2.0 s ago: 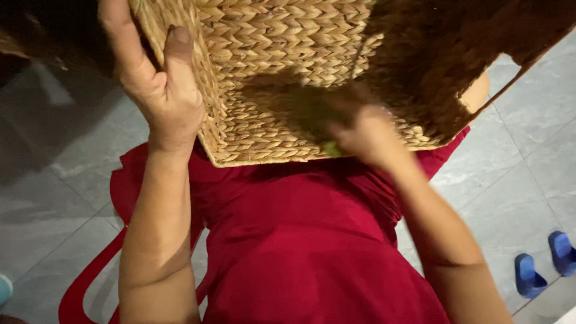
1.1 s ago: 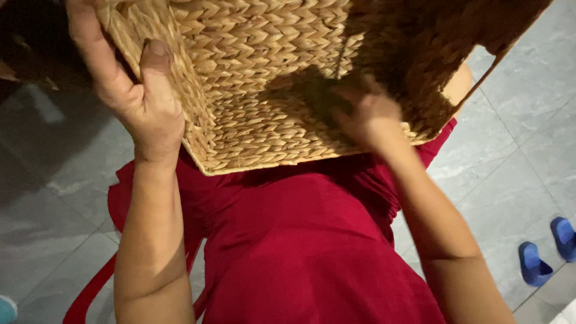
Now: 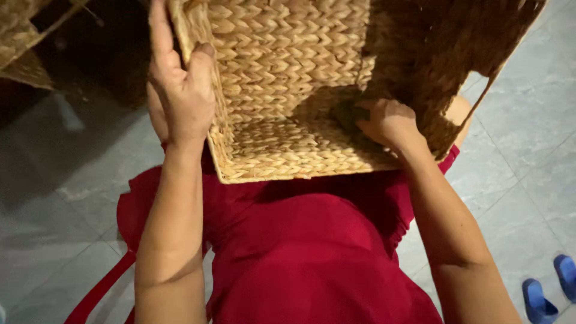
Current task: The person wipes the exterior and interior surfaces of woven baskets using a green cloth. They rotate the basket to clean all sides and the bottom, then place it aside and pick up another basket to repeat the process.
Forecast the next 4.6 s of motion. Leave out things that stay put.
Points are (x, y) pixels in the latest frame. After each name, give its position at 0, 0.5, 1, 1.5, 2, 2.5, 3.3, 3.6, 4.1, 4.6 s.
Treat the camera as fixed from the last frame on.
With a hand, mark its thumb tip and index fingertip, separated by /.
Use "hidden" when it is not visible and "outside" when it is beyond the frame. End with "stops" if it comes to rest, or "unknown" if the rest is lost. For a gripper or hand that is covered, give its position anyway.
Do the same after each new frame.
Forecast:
green cloth: (351, 113) (238, 38) (393, 35) (334, 30) (269, 41) (393, 43) (304, 59) (243, 94) (362, 85) (261, 108)
large woven basket: (342, 76) (337, 83) (333, 86) (331, 91) (336, 87) (335, 87) (339, 84) stops
left hand: (201, 56)/(163, 7) (199, 62)/(164, 1) (207, 59)/(175, 2) (203, 62)/(168, 6) (204, 63)/(172, 8) (206, 59)/(174, 3) (204, 56)/(169, 4) (202, 58)/outside stops
right hand: (354, 120)/(355, 101) (275, 65)/(243, 40) (375, 61)/(386, 31) (316, 54)/(329, 16) (288, 74)/(270, 43) (377, 58)/(393, 33) (315, 84)/(302, 60) (268, 109)/(250, 99) (370, 104)/(359, 86) (289, 115)/(263, 116)

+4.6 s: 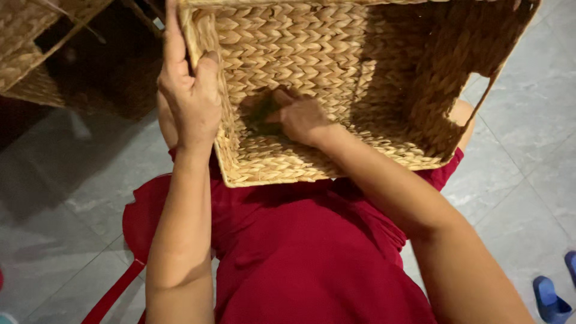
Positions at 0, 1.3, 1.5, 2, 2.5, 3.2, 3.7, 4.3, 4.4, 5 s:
green cloth: (262, 112) (371, 89) (352, 86) (375, 37) (290, 48) (241, 48) (383, 42) (321, 36) (286, 43) (303, 92)
large woven basket: (342, 86) (335, 91) (334, 90) (343, 97) (346, 95) (347, 92) (344, 91) (342, 94) (344, 94) (340, 90)
left hand: (208, 59)/(176, 8) (213, 58)/(184, 4) (210, 67)/(178, 6) (214, 67)/(181, 18) stops
right hand: (291, 119)/(265, 121) (368, 104)/(391, 70) (352, 103)/(376, 69) (360, 54)/(393, 30) (286, 84)/(295, 45) (259, 81)/(251, 36) (376, 57)/(394, 28) (303, 62)/(328, 25) (278, 75)/(295, 35) (317, 118)/(305, 90)

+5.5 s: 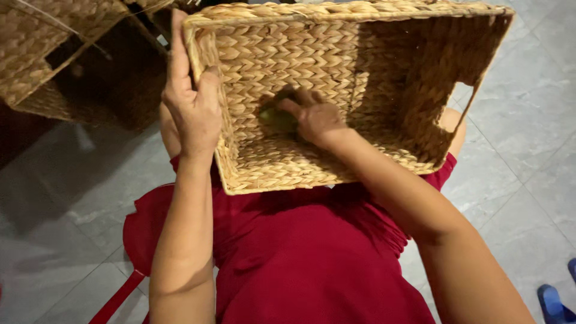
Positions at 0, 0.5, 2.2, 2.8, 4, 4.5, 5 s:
green cloth: (278, 116) (384, 100) hidden outside (453, 147) (373, 55) (279, 67)
large woven basket: (335, 95) (332, 99) (530, 108) (566, 150) (484, 174) (483, 154) (483, 154)
left hand: (209, 74)/(177, 22) (207, 80)/(180, 32) outside (373, 92)/(387, 80) outside unknown
right hand: (305, 115)/(282, 98) (386, 115)/(403, 85) outside outside (467, 125)/(465, 123) (380, 55)/(389, 34) (283, 62)/(279, 37)

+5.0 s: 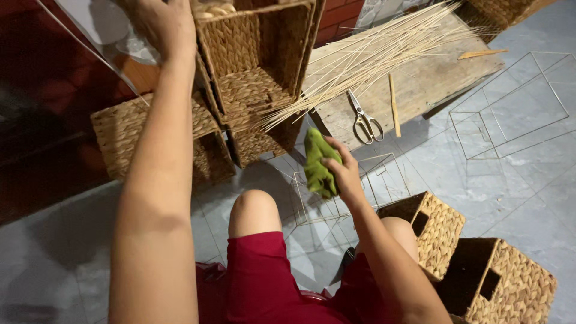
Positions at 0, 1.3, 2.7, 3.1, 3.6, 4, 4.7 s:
green cloth: (320, 164) (288, 125) (383, 208) (377, 236) (370, 240) (380, 241) (374, 253)
medium woven basket: (256, 59) (262, 71) (324, 209) (336, 240) (334, 241) (336, 253) (330, 255)
small woven basket: (256, 56) hidden hidden (346, 170) (344, 185) (340, 189) (332, 191)
left hand: outside (159, 60)/(151, 28) (294, 302)/(289, 284) (318, 318)/(314, 310) outside (332, 236)/(330, 218) (324, 257)/(306, 244)
right hand: (325, 161)/(325, 141) (297, 109)/(285, 103) (368, 192)/(356, 184) (360, 224)/(358, 220) (347, 234)/(343, 225) (351, 222)/(344, 214) (345, 245)/(340, 229)

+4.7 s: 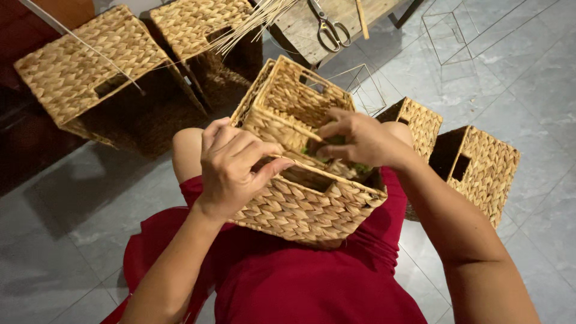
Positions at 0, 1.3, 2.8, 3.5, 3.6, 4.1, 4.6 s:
green cloth: (347, 162) (414, 52) (378, 13) (404, 117) (406, 118) (401, 126) (420, 138)
medium woven basket: (304, 171) (308, 182) (322, 171) stops
small woven basket: (299, 108) (343, 96) (299, 87) (283, 8) (272, 15) (233, 14) (228, 28)
left hand: (294, 163)/(275, 154) (297, 179)/(273, 175) (327, 24)/(303, 4) outside outside outside (172, 29)/(151, 2)
right hand: (318, 159)/(312, 147) (410, 59)/(414, 36) (348, 37)/(356, 20) (413, 114)/(417, 103) (414, 116)/(418, 104) (410, 121)/(410, 111) (442, 135)/(443, 126)

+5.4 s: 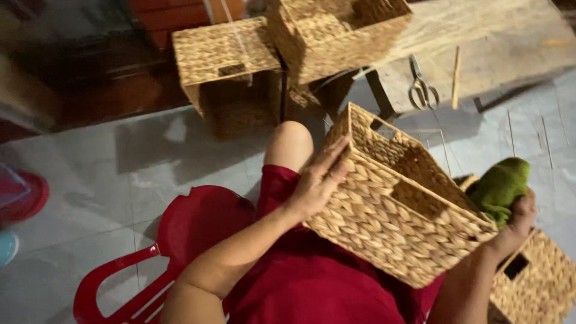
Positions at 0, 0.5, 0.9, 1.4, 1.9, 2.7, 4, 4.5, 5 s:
green cloth: (500, 189) (494, 167) (529, 208) (360, 161) (389, 183) (358, 209) (440, 230) (453, 195) (489, 242)
medium woven basket: (398, 196) (394, 191) (392, 188) (395, 185) (391, 183) (394, 180) (403, 190) stops
left hand: (343, 166)/(347, 138) (344, 147)/(349, 127) (329, 136)/(347, 127) (326, 132)/(344, 128) (332, 132)/(343, 128) (334, 128)/(346, 125) (395, 155)/(385, 150) stops
right hand: (522, 202)/(513, 190) (517, 176)/(520, 161) (556, 222)/(568, 209) (345, 176)/(338, 149) (373, 192)/(381, 170) (357, 232)/(344, 206) (423, 246)/(430, 218) (434, 213)/(453, 187) (469, 245)/(487, 222)

